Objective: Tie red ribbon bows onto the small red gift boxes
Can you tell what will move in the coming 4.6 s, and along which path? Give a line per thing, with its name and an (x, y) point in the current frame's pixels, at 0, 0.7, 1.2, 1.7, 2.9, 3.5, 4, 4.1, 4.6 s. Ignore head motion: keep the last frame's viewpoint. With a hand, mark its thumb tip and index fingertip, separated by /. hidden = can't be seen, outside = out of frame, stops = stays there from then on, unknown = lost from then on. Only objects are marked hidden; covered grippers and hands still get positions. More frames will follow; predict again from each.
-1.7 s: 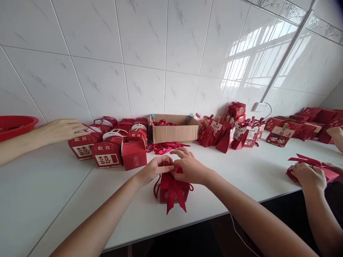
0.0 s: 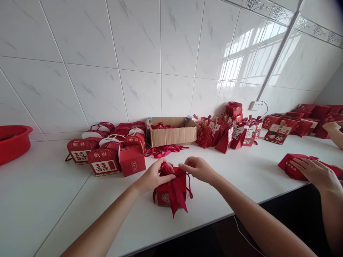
hexagonal red gift box with bow: (172, 189) (172, 189) (172, 187) (172, 187) (214, 168) (255, 147) stops
left hand: (176, 176)/(172, 170) (177, 173)/(171, 170) (176, 171)/(170, 168) (176, 171)/(170, 166) (167, 159)/(170, 159) (152, 156)/(143, 147) (137, 154)/(127, 148) (136, 154)/(130, 147) (140, 156)/(137, 150)
right hand: (179, 165)/(187, 170) (182, 165)/(190, 170) (185, 165)/(191, 169) (185, 164)/(191, 170) (219, 178)/(225, 164) (223, 178)/(224, 171) stops

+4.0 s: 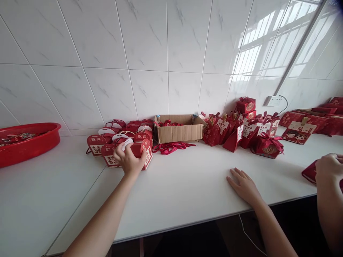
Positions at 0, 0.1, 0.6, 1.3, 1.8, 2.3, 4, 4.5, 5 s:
red gift box with arched flaps: (138, 154) (139, 155) (140, 152) (169, 162) (174, 166) (173, 161) (166, 154) (167, 150) (166, 155)
red satin ribbon: hidden hidden hidden hidden hidden hidden hidden (208, 153) (194, 155)
left hand: (144, 150)/(136, 144) (144, 150)/(138, 143) (147, 152)/(145, 146) (169, 164)/(172, 156) (173, 167)/(172, 161) (171, 163)/(174, 154) (169, 156)/(168, 151) (163, 138)/(161, 137) (167, 148)/(168, 148)

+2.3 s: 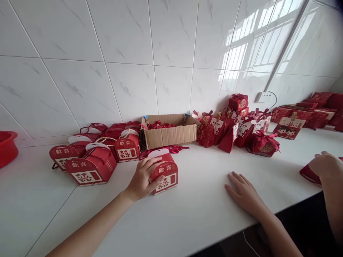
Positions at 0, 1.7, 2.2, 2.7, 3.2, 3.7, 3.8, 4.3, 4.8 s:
red gift box with arched flaps: (163, 173) (155, 162) (154, 159) (152, 166) stops
red satin ribbon: hidden hidden (205, 164) (188, 168) (174, 171) stops
left hand: (161, 176)/(164, 164) (158, 168)/(156, 162) (148, 148)/(146, 146) (155, 158)/(156, 158) (156, 157)/(158, 158) stops

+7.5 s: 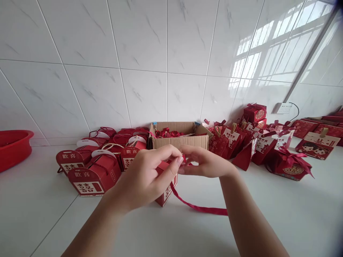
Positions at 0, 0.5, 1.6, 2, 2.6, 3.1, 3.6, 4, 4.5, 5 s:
red gift box with arched flaps: (165, 186) (165, 186) (177, 189) (178, 189) (179, 190) (180, 191) (181, 191) (181, 188) stops
red satin ribbon: (177, 196) (174, 182) (193, 177) (194, 178) (194, 180) (195, 181) (196, 180) (172, 169) (171, 170) (174, 170)
left hand: (179, 161)/(181, 168) (159, 144)/(155, 144) (177, 174)/(164, 178) (174, 172)/(161, 178) (172, 173)/(159, 181) (172, 171)/(160, 182) (169, 166)/(161, 172) (124, 120)/(126, 126) (156, 179)/(160, 172) (168, 170)/(164, 174)
right hand: (180, 171)/(172, 163) (191, 159)/(190, 152) (185, 151)/(185, 158) (178, 165)/(189, 172) (174, 171)/(187, 173) (172, 172)/(183, 175) (171, 172)/(182, 176) (195, 167)/(198, 166) (197, 180)/(195, 173) (196, 180)/(196, 174)

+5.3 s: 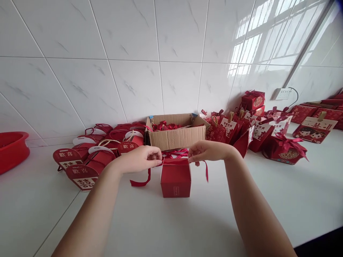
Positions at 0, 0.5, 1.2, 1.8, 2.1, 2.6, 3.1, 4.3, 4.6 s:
red gift box with arched flaps: (176, 178) (177, 178) (177, 178) (177, 177) (176, 178) (177, 189) stops
red satin ribbon: (169, 163) (170, 162) (170, 160) (173, 162) (173, 166) (176, 162) (175, 160) (174, 167) (174, 166)
left hand: (164, 163)/(159, 165) (165, 161)/(157, 166) (168, 163)/(156, 170) (171, 168)/(159, 170) (169, 168)/(156, 172) (156, 170)/(151, 181) (157, 179)/(153, 165) (148, 122)/(147, 131) (138, 116)/(144, 122)
right hand: (188, 162)/(192, 164) (195, 165)/(195, 163) (191, 168)/(196, 166) (193, 172)/(198, 168) (198, 171)/(202, 168) (201, 160)/(202, 161) (201, 165)/(195, 169) (207, 119)/(204, 123) (202, 118)/(198, 123)

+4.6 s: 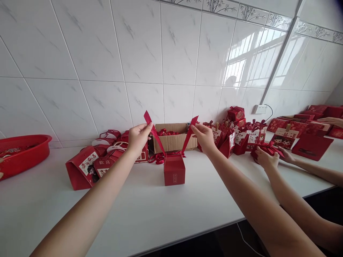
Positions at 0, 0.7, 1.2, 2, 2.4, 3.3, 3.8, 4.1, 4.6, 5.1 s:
red satin ribbon: (174, 155) (174, 156) (175, 156) (174, 156) (174, 156) (176, 158) (174, 141) (175, 142) (171, 147) (176, 148)
left hand: (154, 124)/(155, 127) (162, 123)/(159, 124) (163, 123)/(160, 125) (164, 125)/(155, 112) (164, 125)/(156, 115) (168, 126)/(164, 123) (177, 136)/(168, 131) (177, 142)/(174, 136) (173, 135)/(175, 137) (160, 150)/(164, 140)
right hand: (191, 126)/(189, 129) (191, 121)/(188, 124) (190, 121)/(188, 123) (189, 121)/(188, 123) (190, 120)/(189, 122) (189, 121)/(189, 124) (178, 137)/(172, 137) (179, 136)/(174, 139) (178, 146)/(171, 147) (194, 148)/(189, 146)

